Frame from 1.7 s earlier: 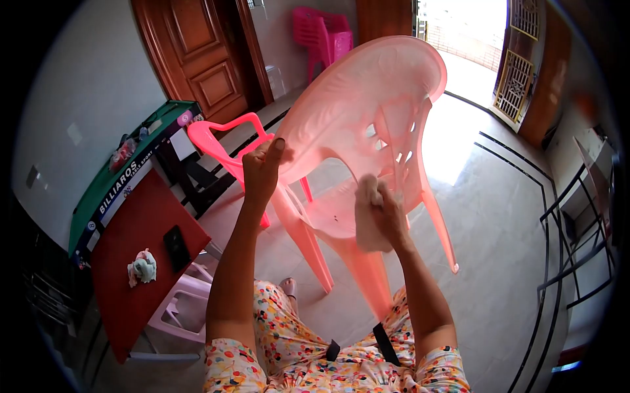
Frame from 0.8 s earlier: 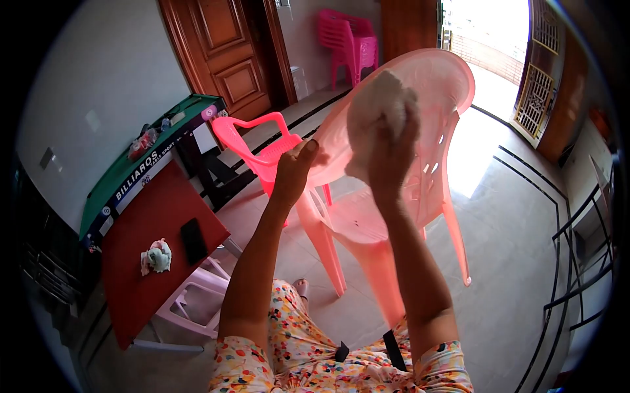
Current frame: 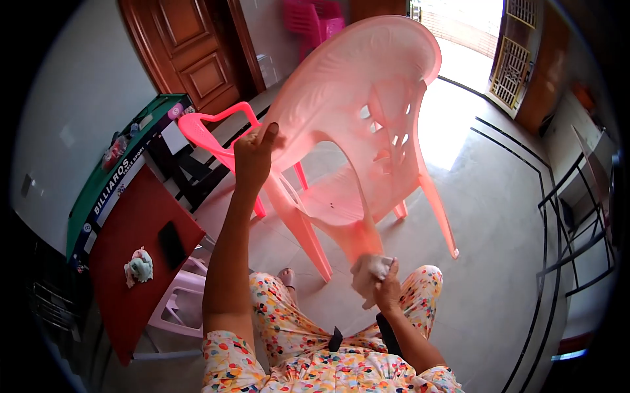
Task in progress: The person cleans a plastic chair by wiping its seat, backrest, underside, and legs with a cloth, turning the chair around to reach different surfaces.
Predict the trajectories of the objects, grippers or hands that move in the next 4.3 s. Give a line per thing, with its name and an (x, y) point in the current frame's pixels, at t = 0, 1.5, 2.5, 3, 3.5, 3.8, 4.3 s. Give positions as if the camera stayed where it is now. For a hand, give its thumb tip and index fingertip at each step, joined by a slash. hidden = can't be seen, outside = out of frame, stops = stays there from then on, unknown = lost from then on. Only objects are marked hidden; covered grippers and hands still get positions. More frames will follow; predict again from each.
light pink plastic armchair: (354, 172) (396, 180) (397, 188) (373, 190) (391, 190) stops
white cleaning cloth: (370, 275) (428, 226) (405, 210) (424, 240) (409, 216) (420, 226) (404, 223)
left hand: (276, 122)/(279, 138) (364, 84)/(350, 89) (350, 130)/(356, 122) (291, 161)/(287, 113) (324, 176)/(310, 111) (333, 186)/(316, 118) (334, 188)/(314, 117)
right hand: (377, 278)/(394, 261) (432, 223)/(436, 204) (403, 216)/(421, 197) (431, 233)/(435, 228) (402, 219)/(413, 209) (413, 226)/(421, 218) (397, 224)/(409, 216)

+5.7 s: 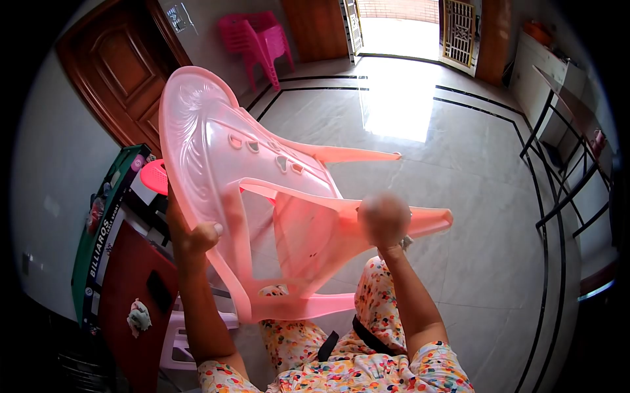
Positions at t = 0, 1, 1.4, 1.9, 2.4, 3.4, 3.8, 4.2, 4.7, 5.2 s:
light pink plastic armchair: (282, 204) (284, 204) (285, 204) (293, 208) (298, 209) (293, 210) (296, 209) (286, 208) stops
white cleaning cloth: (384, 221) (388, 216) (389, 216) (378, 223) (436, 217) (438, 219) (378, 226) (369, 228) (408, 223) (347, 229)
left hand: (211, 231)/(193, 166) (216, 232)/(195, 167) (217, 232)/(195, 165) (211, 230)/(192, 165) (212, 232)/(193, 169) (223, 238)/(202, 169) (225, 237)/(203, 168) (217, 237)/(199, 171) (227, 237)/(201, 168) (225, 238)/(207, 176)
right hand: (366, 206)/(376, 210) (361, 210)/(379, 204) (362, 211)/(379, 203) (361, 225)/(368, 217) (433, 214)/(439, 212) (432, 220)/(437, 215) (361, 234)/(365, 221) (362, 232)/(366, 219) (403, 223)/(406, 214) (342, 236)/(342, 226)

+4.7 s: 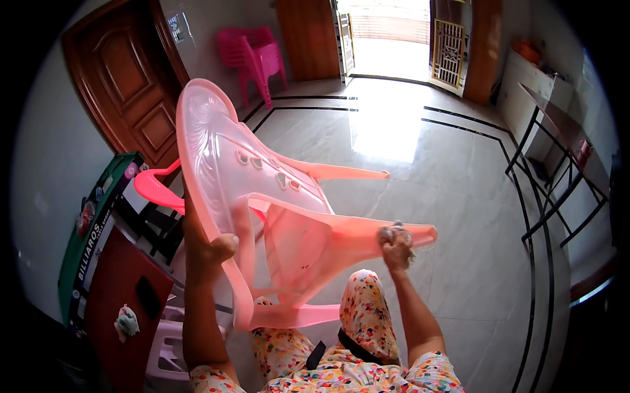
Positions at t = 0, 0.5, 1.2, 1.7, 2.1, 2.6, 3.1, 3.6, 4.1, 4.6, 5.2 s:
light pink plastic armchair: (278, 214) (278, 215) (287, 215) (288, 216) (285, 213) (273, 214) (255, 229) (277, 221) (299, 206) (305, 212) (337, 193)
white cleaning cloth: (394, 237) (335, 241) (381, 237) (391, 231) (407, 233) (312, 277) (285, 222) (274, 258) (289, 307) (342, 253) (311, 281)
left hand: (229, 238)/(206, 174) (227, 239)/(210, 182) (236, 245)/(211, 179) (222, 240)/(201, 181) (221, 237)/(203, 178) (219, 227)/(201, 178) (237, 226)/(207, 158) (257, 192)/(220, 126) (323, 151)/(270, 100) (326, 172)/(273, 106) (399, 164)/(362, 86)
right hand: (388, 237)/(391, 229) (330, 248)/(331, 238) (367, 243)/(370, 233) (382, 238)/(389, 229) (404, 232)/(408, 226) (302, 289)/(301, 279) (290, 234)/(296, 216) (264, 286)/(260, 272) (288, 294)/(284, 278) (350, 245)/(348, 236) (319, 254)/(329, 229)

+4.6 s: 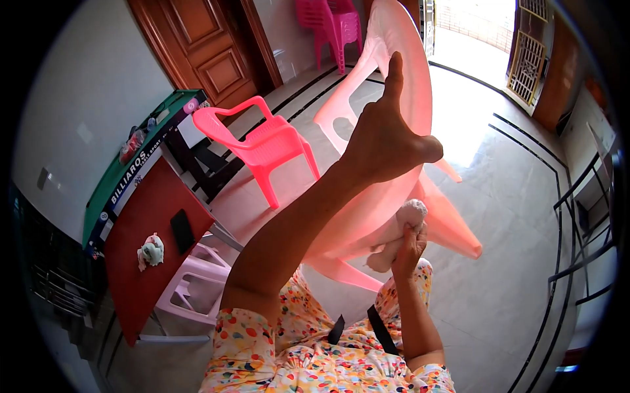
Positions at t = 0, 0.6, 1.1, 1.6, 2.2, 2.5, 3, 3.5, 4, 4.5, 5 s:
light pink plastic armchair: (394, 177) (425, 167) (434, 167) (440, 172) (389, 170) (383, 158) (370, 149) stops
white cleaning cloth: (399, 231) (370, 250) (424, 222) (438, 210) (419, 190) (412, 177) (391, 147) (324, 206) (419, 154) (350, 160) (317, 257)
left hand: (427, 142)/(382, 63) (492, 157)/(469, 72) (377, 194)/(383, 172) (376, 175)/(383, 166) (348, 164)/(351, 154) (353, 148)/(356, 136) (371, 101)/(361, 117) (371, 96)/(360, 117) (366, 93)/(365, 114) (346, 85)/(370, 117) (377, 104)/(352, 129)
right hand: (409, 226)/(410, 216) (387, 225)/(403, 202) (446, 171)/(449, 169) (474, 164)/(471, 159) (449, 142)/(439, 137) (446, 136)/(431, 132) (404, 149)/(409, 137) (311, 230)/(311, 218) (445, 154)/(445, 146) (338, 169)/(343, 161) (307, 273)/(309, 265)

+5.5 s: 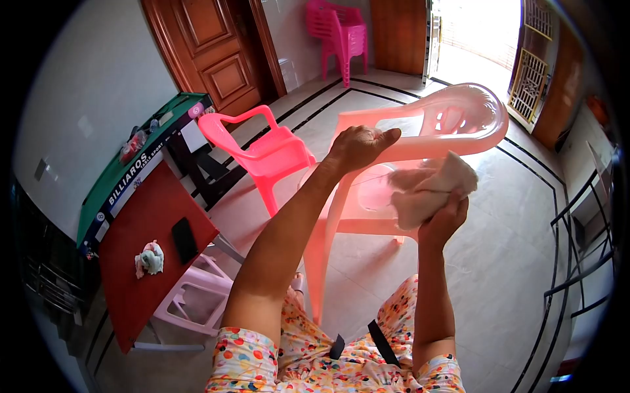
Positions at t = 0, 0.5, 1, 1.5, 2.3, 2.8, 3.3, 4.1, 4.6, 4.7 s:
white cleaning cloth: (431, 189) (369, 192) (387, 232) (412, 180) (357, 198) (396, 230) (437, 199) (387, 221) (442, 201) (433, 189)
left hand: (399, 131)/(377, 152) (398, 130)/(382, 144) (399, 130)/(375, 151) (398, 131)/(371, 152) (396, 130)/(368, 151) (398, 131)/(369, 153) (396, 133)/(366, 153) stops
right hand: (464, 188)/(454, 181) (353, 190)/(353, 190) (415, 214)/(406, 214) (397, 194)/(406, 181) (352, 206)/(358, 197) (396, 232)/(402, 223) (448, 195)/(449, 190) (375, 239)/(375, 222) (452, 196)/(453, 190) (446, 180)/(448, 174)

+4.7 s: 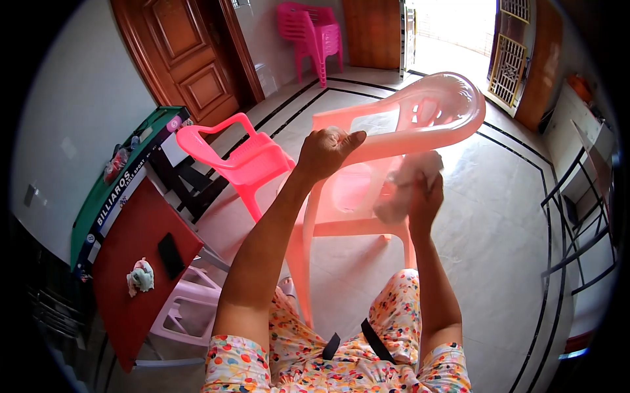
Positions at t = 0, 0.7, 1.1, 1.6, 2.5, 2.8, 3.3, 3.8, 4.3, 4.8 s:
light pink plastic armchair: (370, 174) (370, 172) (371, 173) (370, 173) (364, 173) (367, 170) (358, 171) (355, 176) (353, 178) (347, 174)
white cleaning cloth: (409, 184) (382, 236) (447, 161) (351, 227) (345, 140) (342, 135) (227, 208) (313, 198) (312, 222) (313, 292)
left hand: (363, 134)/(334, 157) (364, 134)/(335, 156) (364, 140)/(341, 157) (361, 133)/(332, 153) (330, 134)/(336, 138) (325, 126)/(336, 132) (216, 180)/(229, 181) (324, 175)/(317, 164) (315, 229)/(315, 211) (311, 298)/(311, 284)
right hand: (422, 173)/(424, 167) (400, 218)/(395, 214) (467, 145)/(463, 135) (354, 205)/(349, 197) (351, 116)/(358, 117) (349, 108)/(353, 109) (327, 121)/(348, 130) (337, 118)/(351, 127) (339, 111)/(353, 123) (342, 102)/(355, 118)

